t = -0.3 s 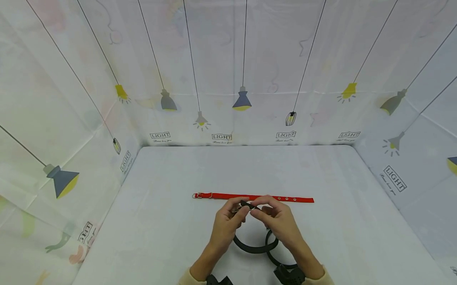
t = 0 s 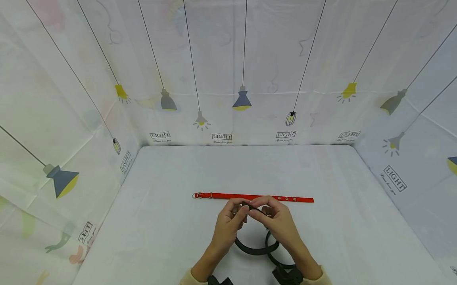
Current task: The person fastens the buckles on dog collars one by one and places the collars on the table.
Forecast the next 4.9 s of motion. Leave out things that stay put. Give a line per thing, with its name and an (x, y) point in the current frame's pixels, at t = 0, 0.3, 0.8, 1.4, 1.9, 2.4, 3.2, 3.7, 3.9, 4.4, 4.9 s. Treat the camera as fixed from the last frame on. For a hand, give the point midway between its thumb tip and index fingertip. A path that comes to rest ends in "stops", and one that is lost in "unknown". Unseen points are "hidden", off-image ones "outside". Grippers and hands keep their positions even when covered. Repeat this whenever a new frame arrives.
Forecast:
left hand: (253, 204) (251, 204) (241, 197) (248, 202) (243, 200) (255, 207) (254, 207) (255, 209) stops

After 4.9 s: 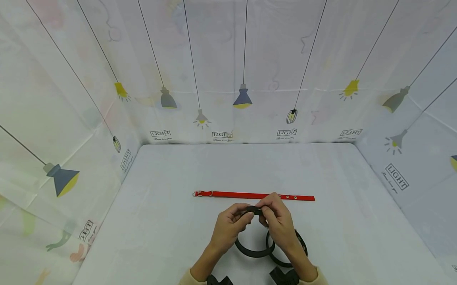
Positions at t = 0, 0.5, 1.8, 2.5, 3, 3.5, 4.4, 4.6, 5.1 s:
black dog collar: (254, 254) (254, 254) (254, 250) (254, 249) (253, 246) (251, 245) (252, 247) (252, 249) (251, 251)
left hand: (258, 210) (258, 211) (253, 207) (248, 203) (243, 200) (238, 197) (249, 204) (251, 206) (253, 208)
right hand: (265, 205) (268, 205) (258, 206) (258, 206) (258, 207) (258, 207) (259, 206) (257, 208) (257, 212)

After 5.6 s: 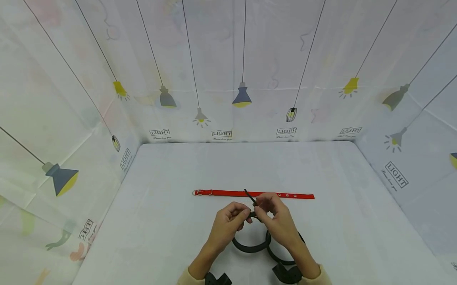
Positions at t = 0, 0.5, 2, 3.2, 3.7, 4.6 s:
left hand: (254, 210) (256, 210) (255, 211) (251, 209) (246, 202) (253, 205)
right hand: (261, 203) (266, 198) (256, 209) (257, 213) (256, 214) (263, 209)

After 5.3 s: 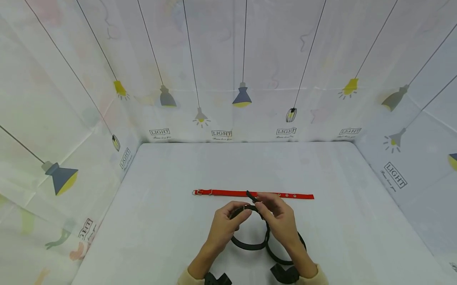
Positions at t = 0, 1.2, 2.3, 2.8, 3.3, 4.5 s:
black dog collar: (249, 247) (246, 244) (245, 245) (247, 243) (245, 247) (245, 255)
left hand: (255, 208) (253, 207) (248, 204) (245, 204) (238, 210) (236, 219)
right hand: (262, 199) (259, 207) (254, 208) (253, 205) (257, 211) (258, 220)

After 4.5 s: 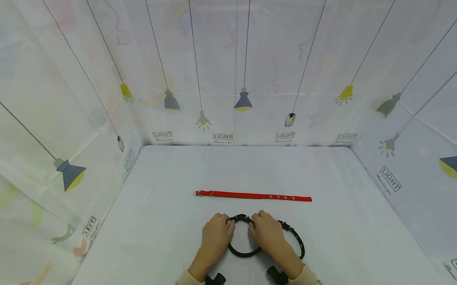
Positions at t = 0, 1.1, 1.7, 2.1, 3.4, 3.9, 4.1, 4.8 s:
red dog collar: (253, 196) (249, 196) (249, 200) (250, 203) (250, 188) (248, 198) (248, 199) (250, 213)
left hand: (236, 218) (205, 194) (204, 195) (204, 197) (192, 178) (193, 178) (193, 178) (202, 177)
right hand: (258, 220) (302, 198) (305, 201) (309, 203) (314, 186) (313, 184) (311, 184) (294, 179)

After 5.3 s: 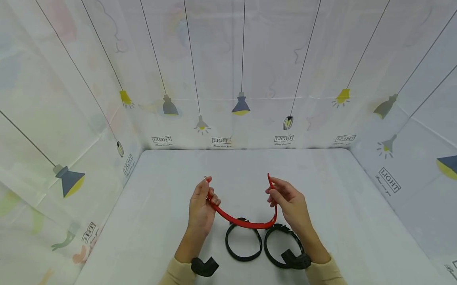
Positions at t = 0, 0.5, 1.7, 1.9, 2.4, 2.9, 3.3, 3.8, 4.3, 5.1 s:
red dog collar: (249, 226) (251, 230) (252, 231) (252, 230) (252, 234) stops
left hand: (216, 179) (233, 184) (243, 193) (244, 194) (249, 199) (246, 197) (247, 197) (242, 192) (236, 190) (243, 193)
right hand: (275, 185) (265, 191) (259, 198) (257, 199) (255, 198) (252, 201) stops

